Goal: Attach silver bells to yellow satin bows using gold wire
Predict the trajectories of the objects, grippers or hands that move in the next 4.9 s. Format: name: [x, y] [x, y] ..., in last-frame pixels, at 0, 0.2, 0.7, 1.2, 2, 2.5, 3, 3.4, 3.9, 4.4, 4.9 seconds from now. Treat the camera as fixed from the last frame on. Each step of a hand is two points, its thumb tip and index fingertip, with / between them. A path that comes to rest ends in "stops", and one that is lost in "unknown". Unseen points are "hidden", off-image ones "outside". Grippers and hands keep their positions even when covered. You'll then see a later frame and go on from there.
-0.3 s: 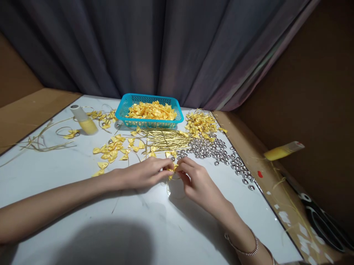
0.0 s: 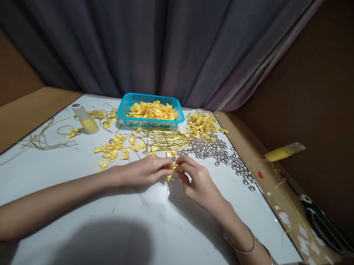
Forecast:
yellow satin bow: [172, 172] [170, 173] [170, 175] [173, 168] [174, 169] [172, 170] [171, 168] [176, 168] [175, 163] stops
gold wire: [176, 177] [174, 178] [175, 177] [174, 179] [175, 178] [175, 178] [175, 172] [183, 164] [179, 180] [170, 169] [172, 173]
left hand: [172, 172]/[168, 177] [171, 173]/[168, 177] [173, 174]/[170, 175] [174, 174]/[168, 184] [173, 165]/[168, 180] [171, 164]/[165, 178] [170, 161]/[164, 173] [173, 172]/[176, 164] [176, 192]/[173, 201] [162, 152]/[159, 160] [168, 168]/[169, 162]
right hand: [182, 174]/[175, 179] [181, 171]/[175, 177] [182, 175]/[177, 181] [184, 172]/[180, 178] [180, 170]/[180, 175] [181, 174]/[180, 178] [180, 170]/[178, 176] [189, 157]/[189, 156] [184, 154]/[183, 157] [174, 163]/[175, 166] [178, 170]/[175, 168]

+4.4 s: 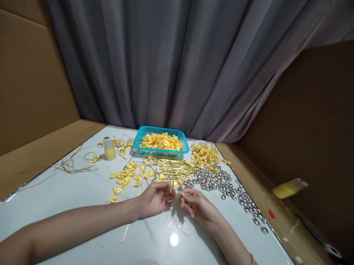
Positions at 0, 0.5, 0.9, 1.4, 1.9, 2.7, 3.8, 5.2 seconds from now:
gold wire: [178, 199] [179, 203] [182, 219] [181, 219] [180, 218] [178, 214] [178, 215] [178, 217]
left hand: [170, 181]/[167, 189] [176, 197]/[177, 192] [179, 209]/[178, 208] [179, 219]/[179, 222] [179, 221]/[179, 225] [179, 216]/[178, 219] [178, 218]/[178, 218] [178, 221]/[177, 224]
right hand: [181, 193]/[182, 196] [186, 200]/[183, 198] [188, 220]/[185, 216] [186, 219]/[183, 218] [181, 225]/[182, 222] [179, 214]/[182, 219] [179, 216]/[181, 221] [178, 220]/[178, 224]

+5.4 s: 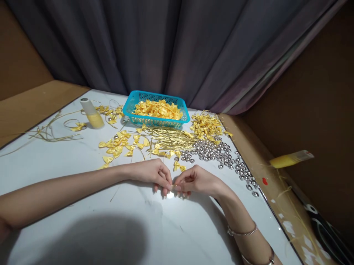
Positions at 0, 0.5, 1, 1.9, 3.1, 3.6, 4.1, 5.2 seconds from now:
gold wire: [174, 185] [171, 190] [170, 186] [173, 176] [177, 168] [179, 178] [181, 176] hidden
yellow satin bow with wire loop and bell: [164, 155] [164, 155] [164, 155] [166, 147] [173, 153] [174, 147] [173, 153] [170, 153]
left hand: [174, 190]/[171, 190] [168, 192]/[169, 196] [166, 189]/[168, 195] [163, 151]/[165, 144] [171, 153]/[170, 155] [171, 147]/[169, 145] [169, 150]/[173, 152] [161, 146]/[176, 149]
right hand: [173, 190]/[173, 191] [171, 191]/[171, 194] [172, 187]/[170, 190] [177, 171]/[176, 176] [180, 165]/[173, 169] [186, 166]/[185, 169] [182, 166]/[180, 169] [176, 175]/[165, 177]

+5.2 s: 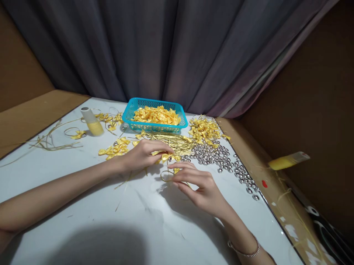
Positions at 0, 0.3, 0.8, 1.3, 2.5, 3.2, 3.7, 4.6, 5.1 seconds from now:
yellow satin bow with wire loop and bell: [169, 158] [168, 159] [171, 159] [171, 167] [175, 171] [177, 168] [177, 168] [175, 173] [175, 175]
left hand: [160, 152]/[174, 155] [161, 153]/[174, 156] [169, 157]/[172, 160] [159, 165]/[164, 170] [171, 173]/[169, 180] [179, 172]/[171, 178] [175, 172]/[169, 180] [173, 174]/[169, 183] [173, 173]/[167, 184]
right hand: [175, 181]/[165, 183] [178, 180]/[167, 183] [184, 172]/[174, 176] [175, 176]/[169, 179] [180, 176]/[172, 181] [184, 173]/[177, 178] [181, 173]/[176, 175] [173, 176]/[178, 176] [177, 179]/[173, 176]

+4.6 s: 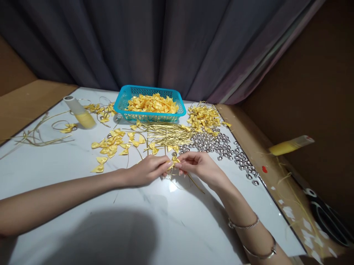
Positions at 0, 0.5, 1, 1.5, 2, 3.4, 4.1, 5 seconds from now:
right hand: [171, 166]/[177, 166] [175, 169]/[171, 166] [172, 170]/[174, 166] [172, 171]/[174, 168] [169, 173]/[175, 167] [175, 168]/[171, 169] [170, 171]/[174, 165] [172, 169]/[176, 163]

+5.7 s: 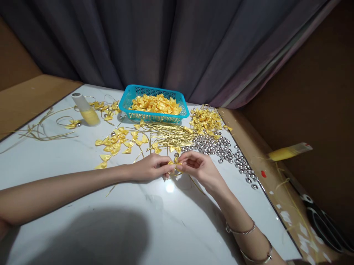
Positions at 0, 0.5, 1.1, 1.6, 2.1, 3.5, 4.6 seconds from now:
right hand: [175, 166]/[179, 162] [175, 169]/[179, 162] [177, 171]/[178, 159] [181, 160]/[183, 159] [173, 168]/[175, 169] [182, 163]/[188, 172] [178, 158]/[177, 161]

